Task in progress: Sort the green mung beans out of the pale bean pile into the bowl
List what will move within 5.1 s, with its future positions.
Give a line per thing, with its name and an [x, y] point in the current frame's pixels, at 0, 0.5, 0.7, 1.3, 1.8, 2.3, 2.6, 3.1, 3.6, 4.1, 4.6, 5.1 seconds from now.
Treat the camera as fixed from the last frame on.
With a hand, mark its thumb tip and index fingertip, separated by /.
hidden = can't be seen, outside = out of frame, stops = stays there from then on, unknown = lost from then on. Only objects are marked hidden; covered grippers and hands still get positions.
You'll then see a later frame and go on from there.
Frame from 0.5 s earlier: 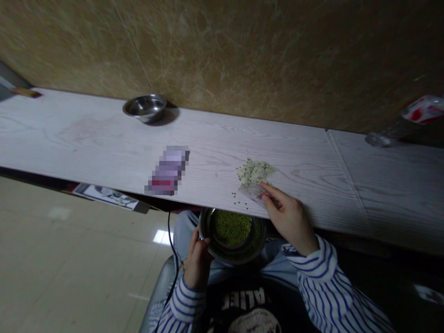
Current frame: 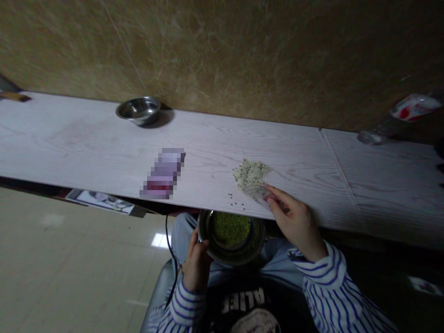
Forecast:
steel bowl of green mung beans: [231, 236] [234, 238] [233, 237] [219, 235] [235, 245] [248, 248] [253, 249] stops
clear plastic protractor: [255, 190] [252, 205] [250, 202] [225, 206] [260, 203] [296, 205] [307, 197] [306, 205] [279, 199] [272, 199] [280, 205] [274, 208]
left hand: [208, 237]/[207, 223] [210, 238]/[209, 224] [208, 239]/[208, 223] [195, 239]/[194, 225] [210, 248]/[209, 231] [222, 244]/[221, 228] [228, 242]/[225, 227] [231, 238]/[228, 225] [226, 239]/[224, 224] stops
right hand: [270, 199]/[263, 186] [265, 213]/[258, 200] [260, 209]/[255, 196] [239, 208]/[228, 199] [275, 211]/[269, 198] [312, 211]/[304, 200] [319, 203]/[314, 193] [307, 213]/[309, 201] [278, 203]/[280, 190] [273, 205]/[272, 188] [290, 215]/[283, 199] [289, 212]/[273, 202]

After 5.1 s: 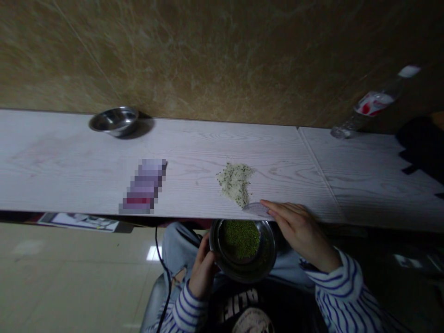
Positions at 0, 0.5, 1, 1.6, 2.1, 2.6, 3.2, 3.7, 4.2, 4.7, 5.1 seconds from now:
clear plastic protractor: [257, 209] [264, 195] [259, 202] [265, 210] [265, 206] [264, 209] [265, 211] [265, 210] [264, 211] stops
right hand: [272, 211]/[257, 203] [278, 199]/[265, 189] [274, 205]/[261, 196] [283, 212]/[269, 203] [281, 208]/[268, 199] [280, 210]/[265, 202] [282, 211]/[267, 204] stops

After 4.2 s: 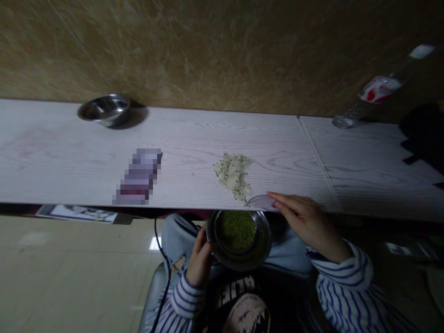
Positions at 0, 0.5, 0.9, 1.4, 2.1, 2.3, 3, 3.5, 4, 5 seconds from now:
clear plastic protractor: [262, 202] [261, 202] [260, 204] [260, 203] [259, 197] [259, 199] [259, 198] [255, 202] [255, 201] [248, 187]
right hand: [278, 202]/[264, 195] [277, 202]/[264, 195] [277, 203]/[264, 197] [276, 203]/[263, 197] [275, 198]/[261, 190] [275, 200]/[261, 193] [274, 198]/[260, 191] [271, 202]/[256, 195] [270, 202]/[256, 194] [262, 189]/[250, 180]

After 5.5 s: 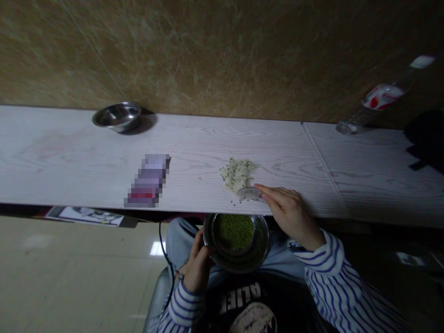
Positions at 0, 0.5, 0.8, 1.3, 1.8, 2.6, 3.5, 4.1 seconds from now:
clear plastic protractor: [250, 193] [249, 196] [246, 199] [243, 198] [241, 200] [259, 201] [253, 186] [250, 191]
right hand: [264, 195]/[251, 188] [264, 198]/[250, 190] [262, 200]/[248, 192] [257, 200]/[244, 192] [255, 203]/[241, 193] [274, 205]/[262, 195] [266, 188]/[254, 180] [263, 191]/[251, 184]

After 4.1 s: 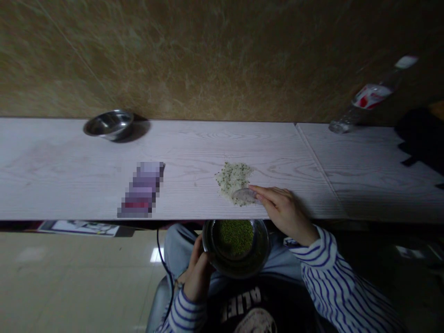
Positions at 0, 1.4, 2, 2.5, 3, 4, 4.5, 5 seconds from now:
clear plastic protractor: [246, 195] [246, 207] [254, 211] [251, 214] [248, 207] [244, 211] [252, 202] [261, 204]
right hand: [259, 195]/[246, 188] [262, 207]/[248, 201] [271, 211]/[257, 205] [269, 214]/[255, 207] [264, 207]/[251, 200] [261, 212]/[248, 205] [267, 204]/[255, 195] [275, 207]/[263, 198]

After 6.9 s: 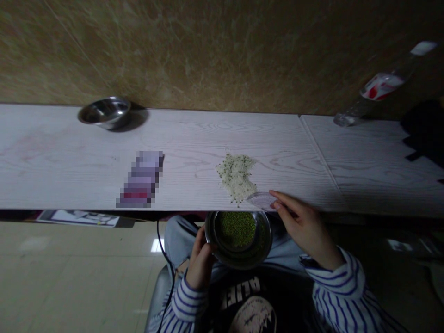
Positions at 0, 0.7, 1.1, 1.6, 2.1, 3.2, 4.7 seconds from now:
clear plastic protractor: [262, 199] [256, 203] [256, 200] [253, 202] [253, 202] [251, 199] [248, 200]
right hand: [276, 203]/[266, 194] [273, 206]/[261, 196] [272, 203]/[259, 194] [269, 204]/[257, 196] [267, 205]/[254, 196] [266, 201]/[252, 192] [263, 203]/[251, 194]

